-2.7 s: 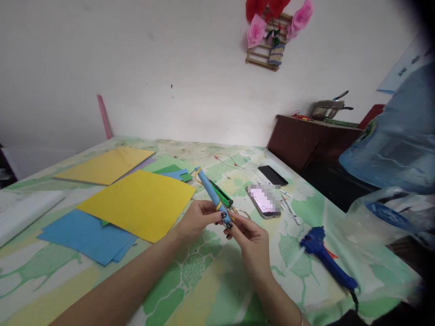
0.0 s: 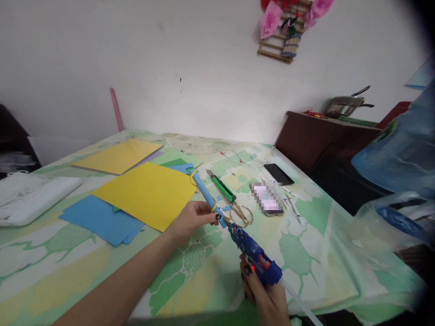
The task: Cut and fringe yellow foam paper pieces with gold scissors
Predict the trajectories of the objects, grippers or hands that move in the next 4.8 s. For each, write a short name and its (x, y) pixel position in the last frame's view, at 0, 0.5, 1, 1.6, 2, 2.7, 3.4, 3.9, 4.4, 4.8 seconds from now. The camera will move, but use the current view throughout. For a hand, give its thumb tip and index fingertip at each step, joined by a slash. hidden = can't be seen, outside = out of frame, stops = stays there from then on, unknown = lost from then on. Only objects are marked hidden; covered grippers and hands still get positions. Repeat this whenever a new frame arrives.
blue hot glue gun: (255, 255) (254, 256) (287, 255) (317, 254) (318, 257) stops

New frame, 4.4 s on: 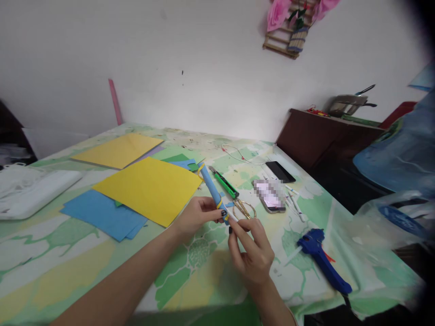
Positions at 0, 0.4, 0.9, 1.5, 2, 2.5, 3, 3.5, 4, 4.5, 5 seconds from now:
blue paper tube with yellow strip: (215, 196) (214, 195) (215, 195) (216, 194) (227, 189) (222, 192) (216, 197) (215, 198) (216, 195) (223, 200) (219, 203)
left hand: (226, 214)/(227, 213) (225, 212)/(225, 213) (225, 210)/(223, 212) (227, 210)/(220, 212) (231, 215)/(224, 213) (231, 216)/(227, 209) (232, 221)/(230, 208) (232, 225)/(231, 208) (230, 221)/(228, 201) (222, 207)/(225, 194) (219, 199)/(219, 193)
right hand: (236, 233)/(228, 218) (232, 231)/(223, 218) (234, 233)/(226, 223) (226, 226)/(226, 218) (229, 221)/(223, 222) (231, 224)/(228, 221) (233, 226)/(229, 220) (233, 228)/(227, 223) (234, 225)/(228, 219) (239, 227)/(240, 222) (311, 260)/(318, 249)

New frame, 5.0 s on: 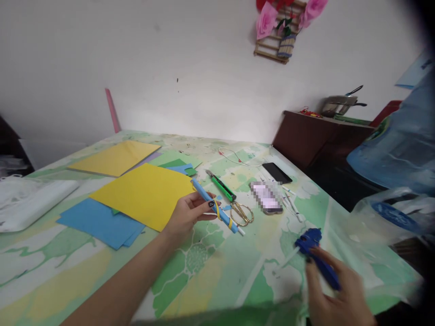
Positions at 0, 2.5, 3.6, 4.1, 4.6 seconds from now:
blue paper tube with yellow strip: (215, 206) (212, 223) stops
blue hot glue gun: (316, 253) (258, 262) (260, 262) (256, 259) (295, 261)
left hand: (214, 202)/(215, 196) (218, 216)/(215, 211) (216, 218)/(216, 212) (217, 219)/(216, 214) (214, 213)/(212, 208)
right hand: (306, 260)/(313, 248) (258, 282)/(257, 303) (257, 285)/(254, 300) (257, 280)/(251, 288) (288, 274)/(289, 262)

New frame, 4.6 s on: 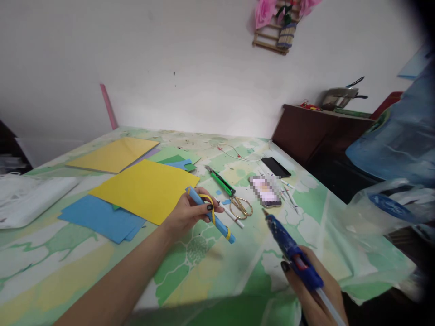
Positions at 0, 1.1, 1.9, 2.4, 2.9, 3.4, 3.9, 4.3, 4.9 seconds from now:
blue paper tube with yellow strip: (211, 215) (215, 218) (227, 203) (224, 204) (222, 206) (222, 207) (222, 207) (223, 207) (219, 209)
blue hot glue gun: (292, 251) (320, 240) stops
left hand: (213, 207)/(211, 202) (217, 212)/(216, 205) (221, 207)/(219, 204) (222, 210)/(220, 205) (221, 206)/(218, 205) (220, 204)/(217, 204) (223, 207)/(211, 207) (222, 207)/(213, 207) (205, 188)/(211, 192)
right hand: (285, 263)/(286, 252) (227, 239)/(221, 227) (240, 226)/(237, 209) (237, 226)/(232, 210) (234, 227)/(228, 211) (232, 228)/(227, 211) (233, 228)/(230, 212) (233, 228)/(230, 212) (237, 230)/(229, 214)

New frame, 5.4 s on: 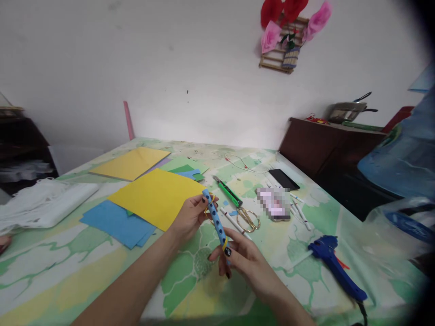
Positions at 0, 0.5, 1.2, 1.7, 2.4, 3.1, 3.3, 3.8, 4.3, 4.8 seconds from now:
blue paper tube with yellow strip: (219, 228) (231, 212) (226, 212) (227, 213) (231, 213) (229, 214) (230, 214) (229, 215) stops
left hand: (210, 197)/(215, 199) (221, 207)/(216, 199) (220, 207)/(219, 204) (223, 212)/(223, 206) (216, 209)/(223, 206) (213, 205)/(214, 217) (217, 208)/(220, 210) (223, 212)/(223, 208) (221, 211)/(222, 210) (215, 212)/(222, 206)
right hand: (225, 251)/(216, 229) (230, 228)/(227, 220) (227, 230)/(223, 222) (228, 230)/(224, 221) (229, 229)/(228, 224) (228, 231)/(229, 226) (227, 232)/(229, 225) (225, 237)/(230, 229) stops

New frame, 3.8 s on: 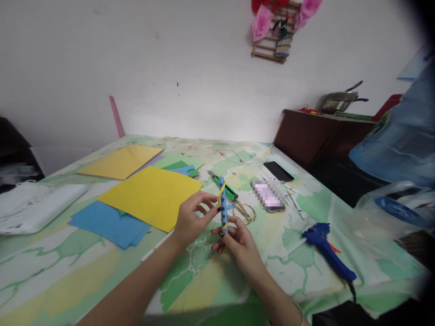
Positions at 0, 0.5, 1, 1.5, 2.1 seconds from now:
left hand: (218, 206)/(218, 202) (216, 206)/(217, 204) (210, 206)/(217, 200) (205, 198)/(208, 193) (205, 199)/(209, 195)

